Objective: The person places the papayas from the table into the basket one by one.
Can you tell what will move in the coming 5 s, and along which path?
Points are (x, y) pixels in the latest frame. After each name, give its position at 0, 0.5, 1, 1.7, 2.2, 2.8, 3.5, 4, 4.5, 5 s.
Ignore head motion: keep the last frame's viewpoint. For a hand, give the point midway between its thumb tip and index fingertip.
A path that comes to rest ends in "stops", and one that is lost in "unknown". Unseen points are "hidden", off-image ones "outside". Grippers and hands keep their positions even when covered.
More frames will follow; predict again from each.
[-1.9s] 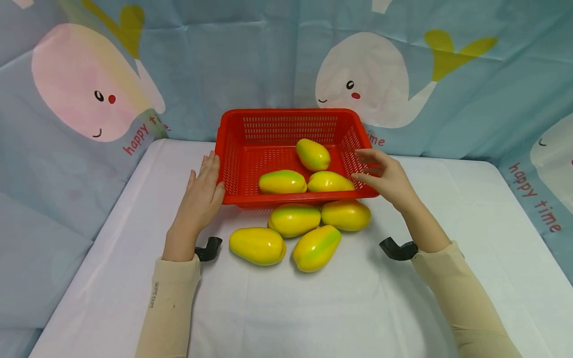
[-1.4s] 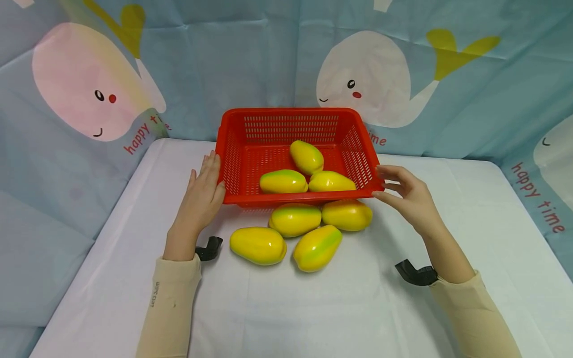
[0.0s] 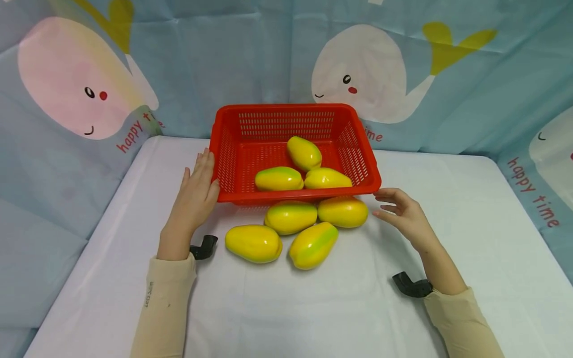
yellow-green papaya: (343, 212) (343, 212) (343, 211) (341, 212) (341, 212) (341, 212) (348, 215) (354, 219) (358, 222) (364, 220)
right hand: (371, 202) (356, 210) (352, 211) (350, 212) (350, 212) (350, 212) (358, 216) (356, 219) (356, 222) (360, 219)

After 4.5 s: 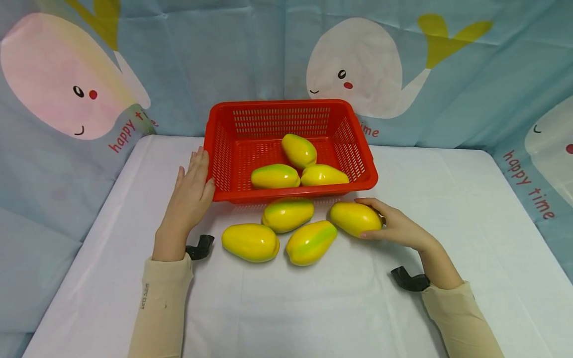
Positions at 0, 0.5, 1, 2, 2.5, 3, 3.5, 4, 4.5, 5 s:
yellow-green papaya: (355, 219) (361, 217) (368, 214) (373, 212) (372, 212) (361, 200) (347, 170) (337, 150) (330, 141) (325, 141)
right hand: (353, 218) (358, 216) (366, 211) (372, 210) (371, 211) (362, 199) (347, 167) (335, 146) (328, 138) (322, 138)

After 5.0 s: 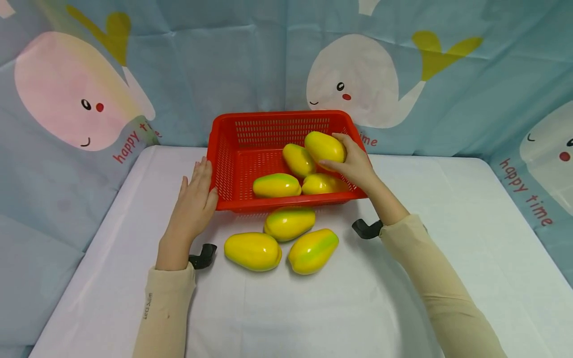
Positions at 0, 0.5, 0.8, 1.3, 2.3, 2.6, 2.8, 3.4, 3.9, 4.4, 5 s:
right hand: (322, 146) (322, 145) (321, 148) (321, 151) (338, 161) (347, 182) (351, 196) (341, 219) (329, 225) (318, 236) (313, 242)

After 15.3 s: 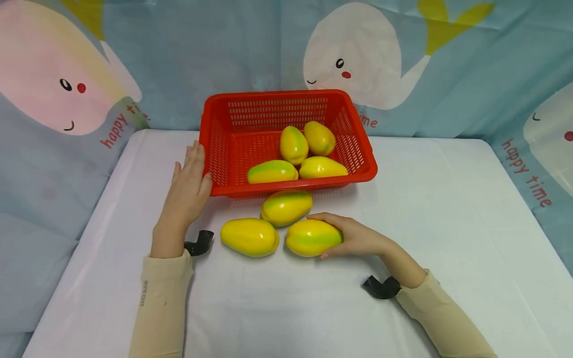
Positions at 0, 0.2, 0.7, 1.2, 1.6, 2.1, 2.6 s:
yellow-green papaya: (314, 238) (316, 236) (312, 221) (294, 202) (284, 184) (278, 143) (267, 126)
right hand: (308, 239) (310, 236) (307, 223) (291, 202) (280, 185) (272, 144) (262, 127)

